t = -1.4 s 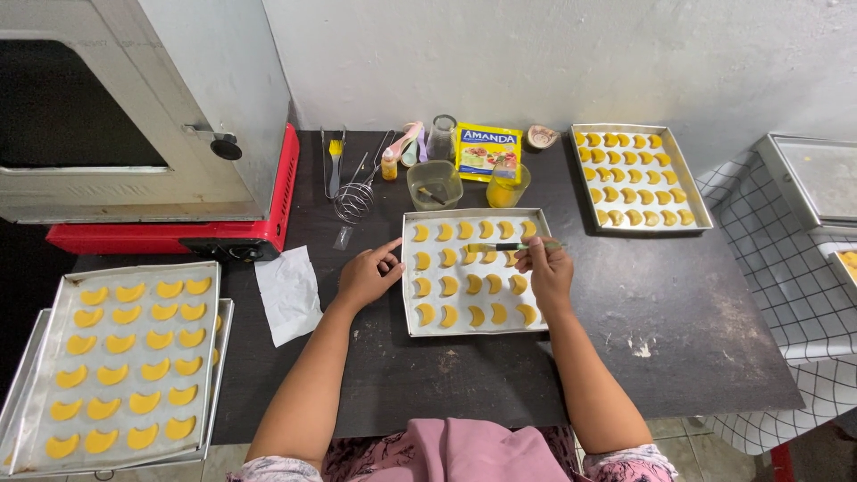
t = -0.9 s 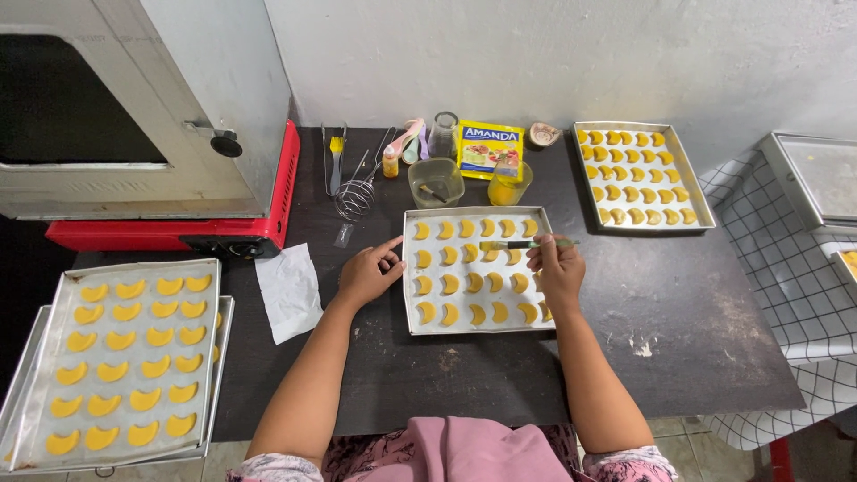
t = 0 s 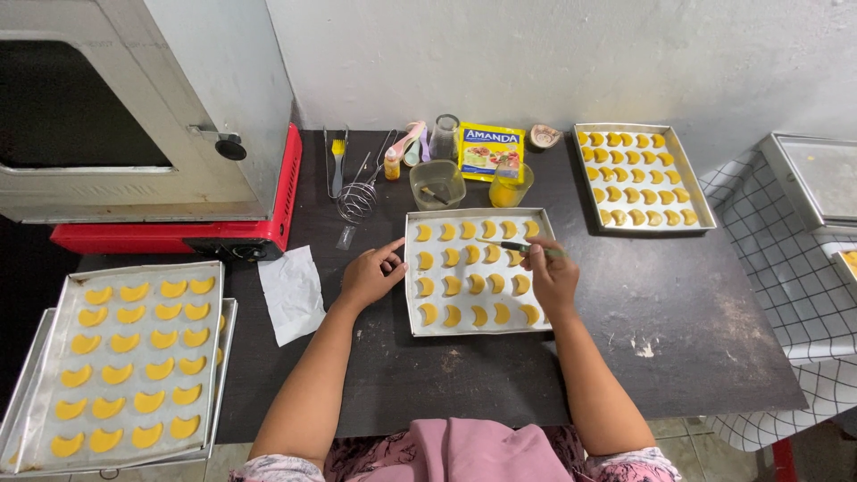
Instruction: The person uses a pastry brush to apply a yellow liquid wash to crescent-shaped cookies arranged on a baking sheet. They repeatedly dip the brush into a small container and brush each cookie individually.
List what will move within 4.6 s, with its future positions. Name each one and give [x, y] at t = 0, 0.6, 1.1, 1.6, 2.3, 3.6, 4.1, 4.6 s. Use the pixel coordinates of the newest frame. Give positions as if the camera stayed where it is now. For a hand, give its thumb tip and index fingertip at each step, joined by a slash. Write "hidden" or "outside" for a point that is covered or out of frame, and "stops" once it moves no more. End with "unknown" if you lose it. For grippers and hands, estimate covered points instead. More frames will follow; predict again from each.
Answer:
green-handled pastry brush: [522, 248] [493, 275] [494, 267] [516, 254] [523, 250] [542, 237] [534, 177] [526, 170]
right hand: [539, 246]/[530, 243] [495, 276]/[490, 276] [496, 271]/[491, 268] [529, 254]/[519, 250] [544, 245]/[530, 246] [559, 236]/[550, 234] [544, 167]/[541, 169] [524, 163]/[527, 164]

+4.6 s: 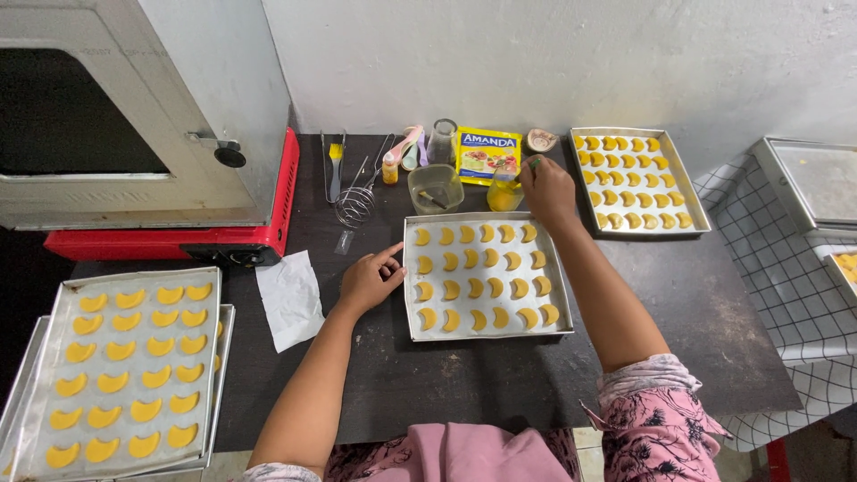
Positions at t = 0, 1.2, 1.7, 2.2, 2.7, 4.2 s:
right hand: [523, 166]/[525, 167] [528, 163]/[521, 162] [529, 164]/[526, 164] [527, 166]/[526, 168] [536, 163]/[535, 165] [548, 158]/[536, 168]

